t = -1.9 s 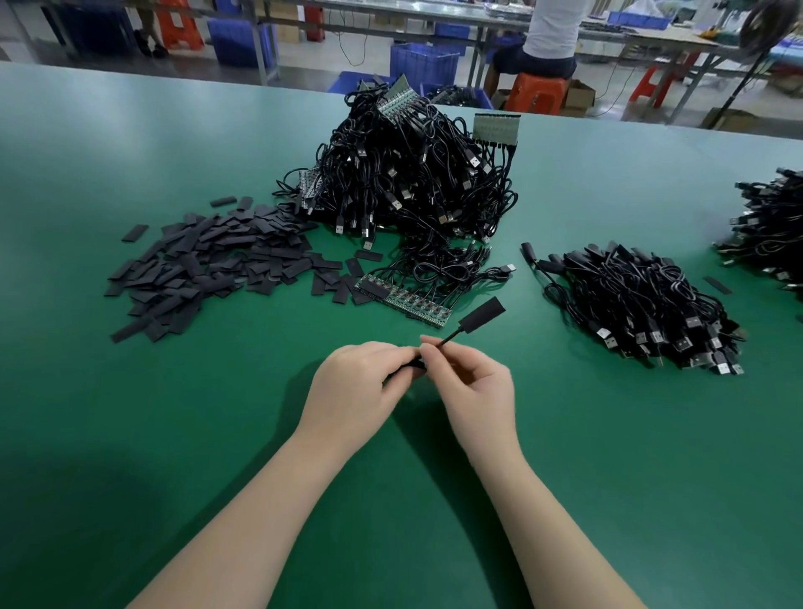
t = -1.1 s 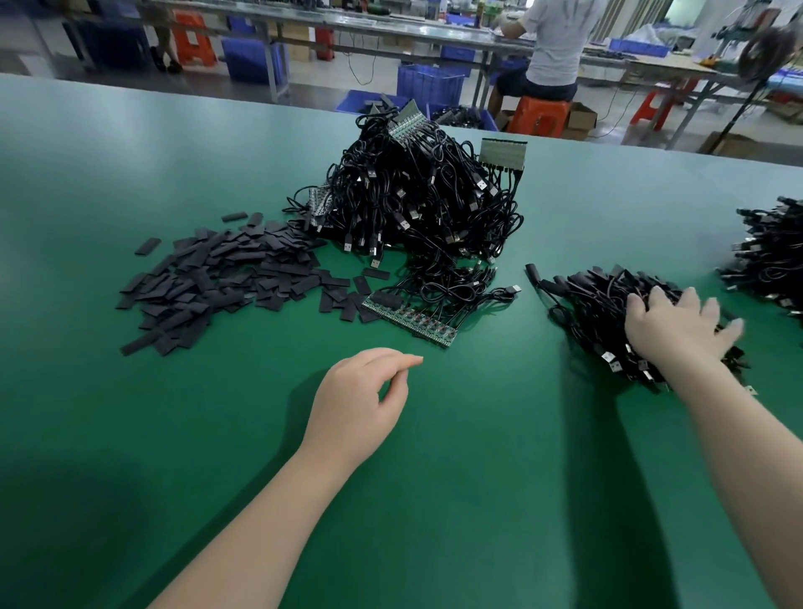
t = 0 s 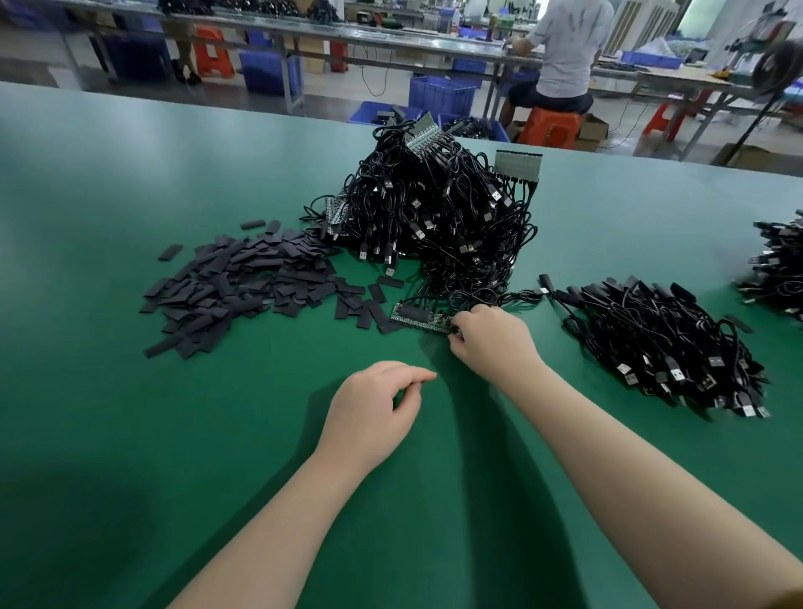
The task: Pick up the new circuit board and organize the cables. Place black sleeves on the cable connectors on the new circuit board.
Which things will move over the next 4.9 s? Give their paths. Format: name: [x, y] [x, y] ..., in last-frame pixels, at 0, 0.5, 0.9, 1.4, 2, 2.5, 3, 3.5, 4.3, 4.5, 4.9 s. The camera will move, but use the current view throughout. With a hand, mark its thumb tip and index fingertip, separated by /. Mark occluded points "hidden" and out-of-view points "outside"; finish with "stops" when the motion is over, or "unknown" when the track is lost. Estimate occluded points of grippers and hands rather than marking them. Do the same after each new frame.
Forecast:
green circuit board strip with attached black USB cables: [437, 320] [421, 311] [415, 307] [454, 293] [531, 194] [415, 383] [431, 386] [453, 372] [432, 373] [428, 376] [431, 387]
left hand: [413, 385]/[436, 375] [414, 385]/[437, 376] [412, 387]/[435, 378] [416, 385]/[438, 377] [389, 364]/[405, 348] [361, 338]/[378, 329] [383, 331]/[407, 362] [327, 310]/[354, 308] [411, 384]/[401, 346] [399, 381]/[407, 356] [389, 383]/[415, 373]
right hand: [452, 328]/[458, 321] [434, 330]/[427, 332] [389, 279]/[392, 262] [463, 325]/[464, 322] [535, 143]/[542, 193] [401, 336]/[392, 336] [428, 397]/[449, 396] [490, 352]/[479, 384] [475, 361]/[471, 362] [470, 358]/[470, 366] [454, 369]/[474, 374]

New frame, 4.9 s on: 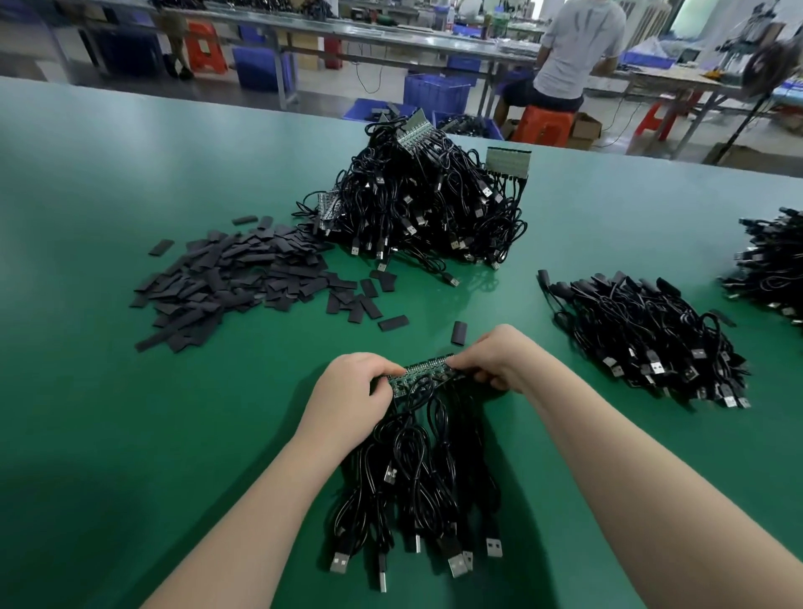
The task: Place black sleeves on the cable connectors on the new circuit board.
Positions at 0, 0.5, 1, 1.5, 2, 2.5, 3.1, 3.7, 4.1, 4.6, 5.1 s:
black USB cable with small circuit tip: hidden [432, 368] [345, 332] [334, 374] [334, 373] [335, 374] [339, 384] [343, 385] [346, 386] [345, 386] [375, 382]
flat black sleeve: [459, 333] [459, 333] [459, 330] [458, 327] [446, 329] [458, 349] [435, 369] [439, 373] [457, 365] [452, 360] [447, 373]
left hand: [378, 376]/[405, 366] [381, 374]/[405, 366] [261, 290]/[286, 274] [395, 355]/[401, 349] [418, 362]/[412, 346] [411, 360]/[406, 350] [434, 387]/[435, 357] [421, 380]/[436, 364] [427, 378]/[427, 343] [417, 371]/[426, 347] [430, 378]/[428, 348]
right hand: [444, 362]/[464, 368] [486, 312]/[488, 318] [422, 284]/[429, 285] [442, 321]/[448, 318] [449, 336]/[447, 334] [463, 346]/[459, 335] [441, 364]/[450, 356] [422, 384]/[430, 357] [441, 367]/[443, 362] [445, 364]/[449, 355] [436, 378]/[440, 364]

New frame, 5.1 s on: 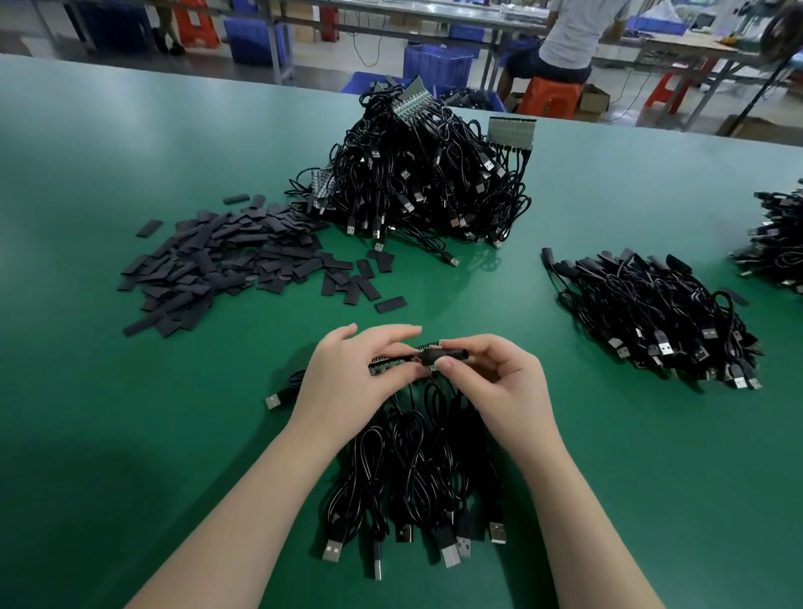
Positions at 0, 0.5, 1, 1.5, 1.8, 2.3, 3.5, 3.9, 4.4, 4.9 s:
flat black sleeve: [444, 355] [449, 345] [454, 347] [454, 348] [453, 350] [455, 346] [448, 345] [454, 343] [449, 345] [455, 343]
left hand: [428, 361]/[426, 330] [422, 358]/[429, 348] [425, 356]/[428, 346] [427, 353]/[427, 348] [422, 353]/[424, 350] [427, 351]/[427, 348] [423, 351]/[421, 345] [426, 354]/[421, 341] [419, 354]/[419, 345] [421, 353]/[423, 338]
right hand: [433, 361]/[437, 346] [442, 349]/[445, 334] [438, 350]/[440, 343] [438, 350]/[440, 345] [432, 352]/[433, 346] [435, 349]/[431, 351] [440, 344]/[432, 354] [448, 336]/[432, 351] [438, 344]/[430, 353] [438, 352]/[442, 332]

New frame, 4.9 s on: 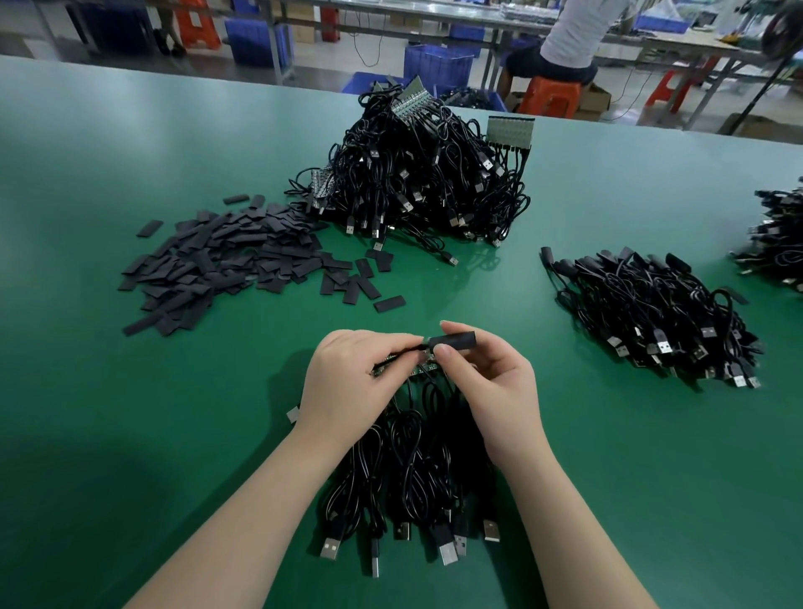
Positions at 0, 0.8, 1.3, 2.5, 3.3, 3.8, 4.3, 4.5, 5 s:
black USB cable with small circuit tip: [378, 367] [372, 366] [373, 367] [376, 369] [375, 367] [379, 368] [383, 369] [438, 331] [652, 281]
flat black sleeve: [452, 342] [445, 356] [445, 354] [453, 341] [441, 335] [443, 335] [469, 330] [541, 291] [642, 248]
left hand: [418, 351]/[421, 337] [412, 356]/[422, 361] [413, 351]/[426, 362] [425, 354]/[423, 342] [410, 350]/[413, 336] [413, 354]/[418, 334] [418, 354]/[425, 340] [403, 330]/[406, 298] [395, 334]/[409, 319]
right hand: [435, 350]/[439, 330] [424, 368]/[430, 339] [425, 368]/[425, 337] [436, 347]/[432, 343] [429, 348]/[455, 304] [421, 349]/[413, 354] [425, 354]/[419, 349] [482, 312]/[479, 314] [648, 263]/[658, 282]

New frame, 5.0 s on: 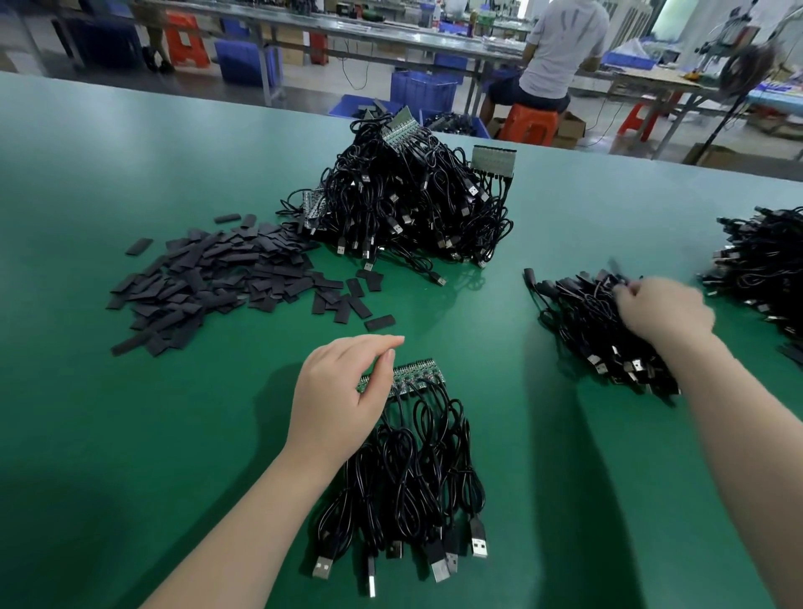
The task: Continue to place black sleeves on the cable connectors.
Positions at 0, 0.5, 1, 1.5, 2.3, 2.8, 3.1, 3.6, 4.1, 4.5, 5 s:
green circuit board strip with attached black USB cables: [401, 379] [401, 379] [398, 378] [398, 382] [400, 383] [398, 373] [391, 373] [395, 376] [385, 383] [402, 388] [402, 388]
flat black sleeve: [617, 271] [590, 274] [590, 274] [590, 274] [590, 274] [590, 274] [590, 274] [590, 274] [590, 274] hidden hidden
black USB cable with small circuit tip: hidden hidden hidden hidden hidden [432, 462] [433, 460] [438, 460] [470, 451] [522, 262] [389, 350]
left hand: [387, 353]/[400, 338] [379, 363]/[388, 346] [375, 372]/[390, 364] [373, 372]/[390, 364] [371, 372]/[390, 366] [403, 359]/[398, 344] [406, 358]/[400, 353] [414, 363]/[417, 362] [418, 362]/[415, 361] [400, 304]/[389, 273] [399, 347]/[403, 331]
right hand: [623, 285]/[633, 302] [430, 357]/[444, 348] [426, 363]/[428, 360] [422, 366]/[425, 366] [422, 366]/[434, 354] [405, 356]/[408, 352] [403, 350]/[413, 358] [413, 354]/[421, 358] [456, 320]/[461, 329] [491, 208]/[495, 210] [412, 333]/[408, 332]

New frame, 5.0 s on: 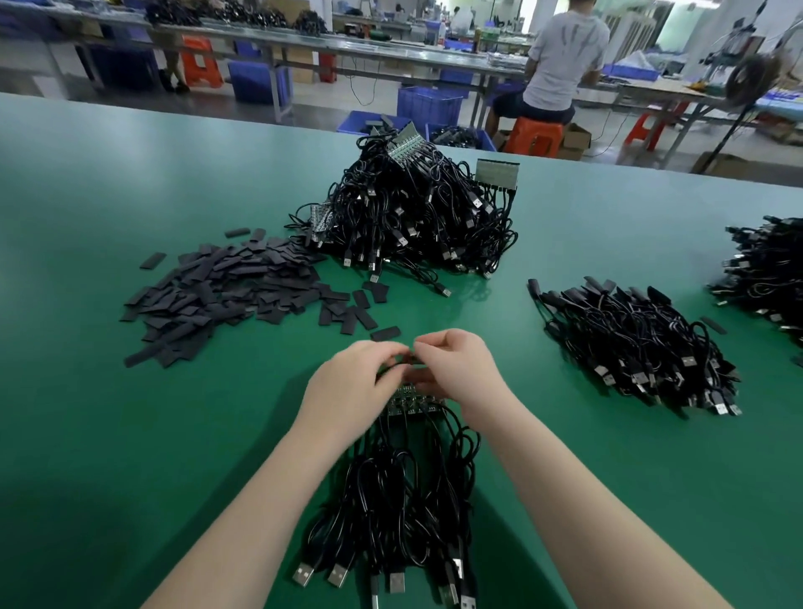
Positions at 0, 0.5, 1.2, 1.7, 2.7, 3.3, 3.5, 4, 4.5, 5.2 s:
black USB cable with small circuit tip: [395, 362] [339, 381] [303, 427] [309, 425] stops
flat black sleeve: [385, 334] [387, 332] [451, 366] [433, 382] [453, 375] [449, 380] stops
left hand: [405, 359]/[409, 342] [359, 373]/[372, 370] [393, 381]/[417, 369] [422, 393]/[423, 368] [412, 388]/[423, 364] [416, 392]/[427, 369] [419, 393]/[429, 369] [418, 394]/[430, 371] [414, 392]/[423, 370] [422, 389]/[423, 355]
right hand: [418, 345]/[414, 343] [387, 336]/[381, 321] [448, 366]/[453, 342] [424, 382]/[428, 369] [435, 377]/[443, 372] [431, 385]/[439, 367] [431, 386]/[439, 367] [433, 382]/[441, 370] [432, 384]/[438, 362] [428, 386]/[431, 375]

